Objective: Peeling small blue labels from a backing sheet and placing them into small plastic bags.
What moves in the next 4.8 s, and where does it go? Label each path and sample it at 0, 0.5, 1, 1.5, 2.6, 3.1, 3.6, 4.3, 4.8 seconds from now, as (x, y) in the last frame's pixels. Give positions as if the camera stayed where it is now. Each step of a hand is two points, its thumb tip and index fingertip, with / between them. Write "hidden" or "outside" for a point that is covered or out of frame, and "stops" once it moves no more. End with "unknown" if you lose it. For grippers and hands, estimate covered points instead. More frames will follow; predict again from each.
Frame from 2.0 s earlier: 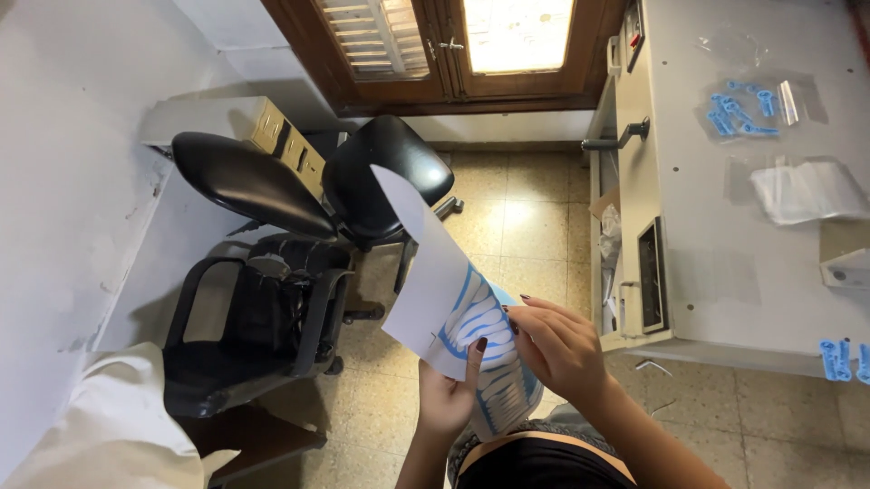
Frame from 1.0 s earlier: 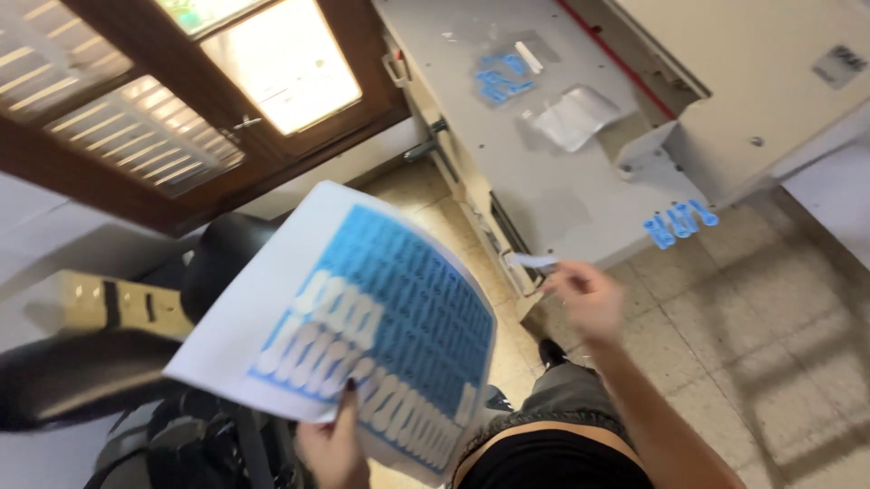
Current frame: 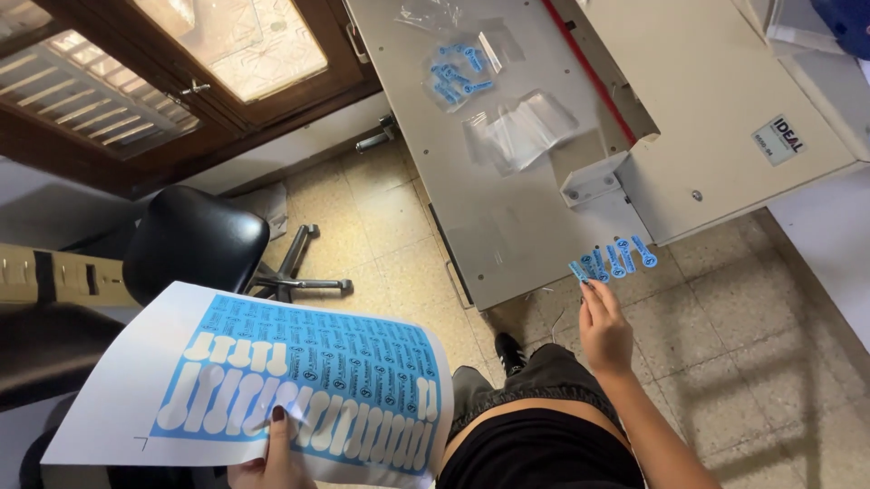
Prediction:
white backing sheet of blue labels: (272, 383) (276, 379) (276, 381) (272, 388) (262, 393) (301, 382) (214, 445) (207, 453) (241, 401)
left hand: (283, 410)/(265, 412) (288, 402)/(261, 400) (287, 407)/(265, 404) (284, 410)/(264, 412) (271, 413)/(254, 414) (285, 410)/(274, 404) (268, 474)/(274, 440) outside/(241, 445) (238, 464)/(235, 423)
right hand: (587, 302)/(585, 286) (579, 304)/(582, 285) (578, 304)/(581, 287) (575, 297)/(579, 275) (586, 294)/(576, 268) (505, 336)/(495, 318) (277, 453)/(272, 434) (269, 461)/(262, 436) (386, 318)/(385, 307)

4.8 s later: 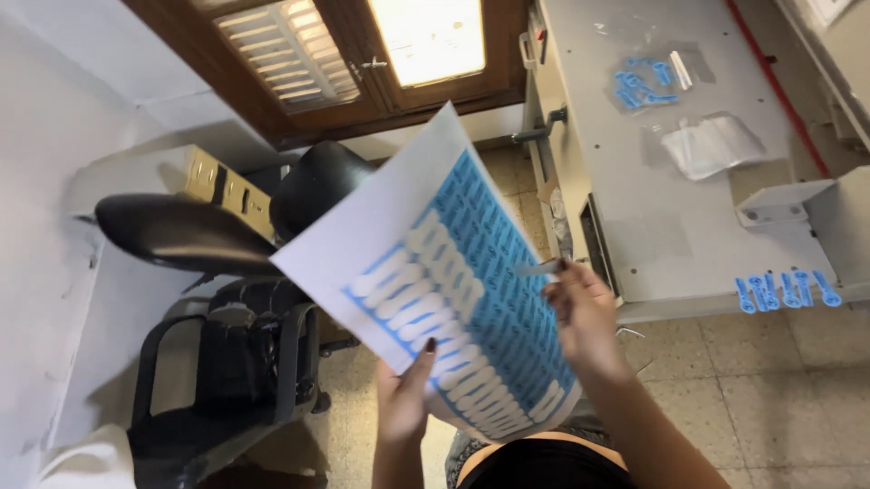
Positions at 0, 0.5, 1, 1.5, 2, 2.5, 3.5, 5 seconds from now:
white backing sheet of blue labels: (442, 292) (415, 299) (465, 296) (464, 305) (479, 301) (439, 336) (390, 289) (452, 294)
small blue label: (540, 268) (744, 302) (725, 300) (726, 301) (732, 297) stops
small blue label: hidden hidden hidden hidden hidden hidden (674, 296) (714, 298)
left hand: (433, 343)/(427, 312) (427, 319)/(406, 308) (479, 325)/(442, 320) (483, 323)/(439, 322) (483, 329)/(484, 313) (481, 354)/(473, 331) (406, 343)/(384, 323) (486, 326)/(446, 313)
right hand: (562, 269)/(560, 261) (743, 323)/(769, 300) (733, 298)/(741, 294) (731, 290)/(750, 321) (541, 339)/(531, 299) (499, 321)/(491, 315) (701, 312)/(702, 301) (725, 305)/(724, 298)

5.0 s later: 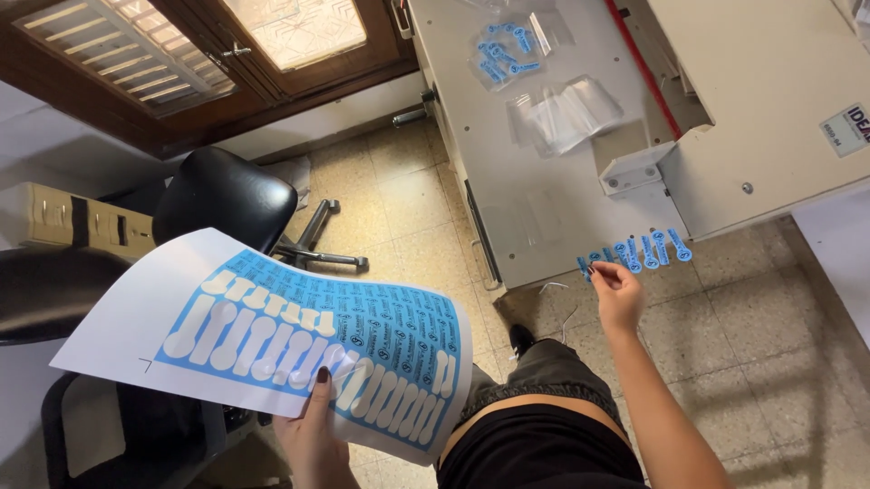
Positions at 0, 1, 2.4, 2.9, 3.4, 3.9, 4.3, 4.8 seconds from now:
white backing sheet of blue labels: (292, 340) (284, 352) (257, 385) (307, 339) (349, 285) (287, 350) (291, 347) (295, 347)
small blue label: hidden hidden hidden (382, 349) (565, 255) (576, 269) stops
left hand: (327, 371)/(295, 357) (322, 375)/(291, 355) (297, 413)/(299, 385) (353, 380)/(351, 346) (358, 366)/(335, 332) (328, 374)/(293, 351) (337, 378)/(300, 356) (336, 377)/(302, 350)
right hand: (595, 274)/(594, 266) (596, 276)/(612, 296) (335, 374)/(329, 373) (385, 356)/(385, 356) (576, 263)/(574, 251) (583, 284)/(583, 271) (581, 285)/(575, 270) (588, 285)/(577, 262)

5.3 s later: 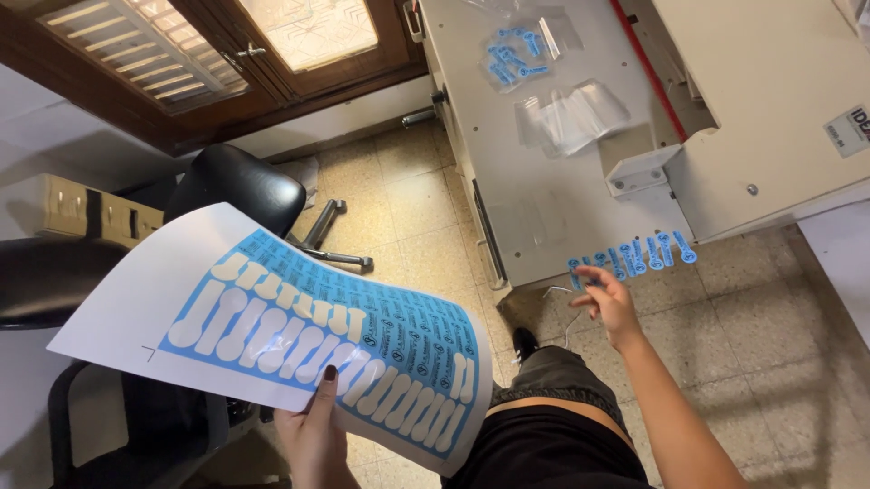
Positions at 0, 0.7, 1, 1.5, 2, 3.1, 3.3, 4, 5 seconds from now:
white backing sheet of blue labels: (292, 333) (258, 366) (243, 394) (277, 369) (329, 320) (397, 302) (386, 318) (329, 353) (348, 346)
small blue label: hidden hidden hidden (344, 389) (432, 316) (503, 265) (548, 241) (566, 272) (560, 280)
left hand: (333, 369)/(304, 342) (306, 401)/(313, 368) (279, 427)/(295, 392) (298, 399)/(317, 371) (361, 354)/(367, 327) (414, 349)/(409, 316) (391, 361)/(389, 332) (344, 379)/(332, 354) (407, 402)/(398, 371)
right hand: (589, 287)/(576, 271) (348, 395)/(348, 378) (327, 411)/(317, 406) (348, 386)/(340, 384) (441, 316)/(433, 311) (530, 261)/(529, 252) (575, 259)/(572, 247) (573, 274)/(580, 268) (426, 376)/(415, 345)

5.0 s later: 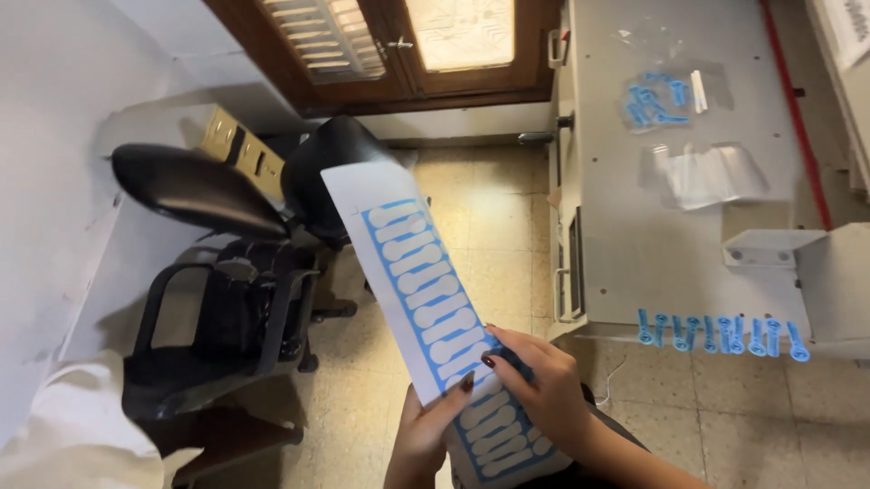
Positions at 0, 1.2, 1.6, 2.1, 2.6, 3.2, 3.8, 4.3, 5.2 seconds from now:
white backing sheet of blue labels: (428, 310) (387, 323) (390, 315) (384, 335) (408, 334) (447, 348) (442, 368) (434, 382) (357, 352)
small blue label: hidden hidden (565, 304) (636, 325) (631, 315) (638, 324) (628, 323) stops
left hand: (464, 379)/(460, 352) (400, 374)/(414, 350) (385, 372)/(393, 338) (379, 353)/(379, 328) (395, 355)/(393, 329) (445, 367)/(436, 337) (425, 388)/(404, 358) (421, 395)/(414, 371) (386, 383)/(389, 357)
right hand: (493, 360)/(492, 328) (442, 348)/(434, 343) (584, 317)/(586, 310) (632, 340)/(648, 320) (632, 321)/(632, 309) (641, 318)/(639, 300) (633, 319)/(631, 304) (626, 298)/(633, 275) (413, 369)/(399, 364)

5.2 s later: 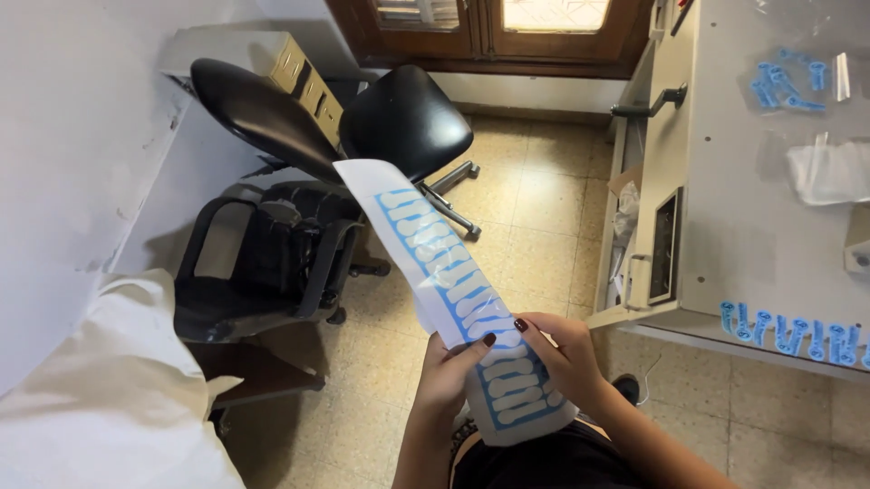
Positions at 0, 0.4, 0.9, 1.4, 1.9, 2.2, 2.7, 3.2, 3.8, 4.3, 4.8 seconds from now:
white backing sheet of blue labels: (459, 299) (445, 297) (445, 311) (445, 314) (448, 311) (456, 314) (459, 319) (472, 336) (443, 299) (457, 294) (444, 276)
small blue label: hidden (514, 303) (713, 319) (721, 319) (721, 306) (727, 324) (708, 318) (703, 315) (693, 311) stops
left hand: (490, 335)/(488, 310) (478, 342)/(475, 302) (427, 331)/(423, 301) (435, 324)/(434, 300) (443, 326)/(436, 299) (449, 327)/(443, 302) (450, 330)/(443, 302) (458, 336)/(460, 318) (480, 342)/(481, 322) (493, 340)/(496, 324) (504, 335)/(500, 303)
right hand: (523, 324)/(504, 318) (531, 304)/(523, 297) (731, 322)/(735, 307) (738, 324)/(740, 305) (728, 331)/(724, 308) (728, 319)/(737, 312) (706, 306)/(722, 313) (681, 305)/(687, 316) (492, 337)/(502, 318) (523, 331)/(518, 317) (530, 328)/(526, 314)

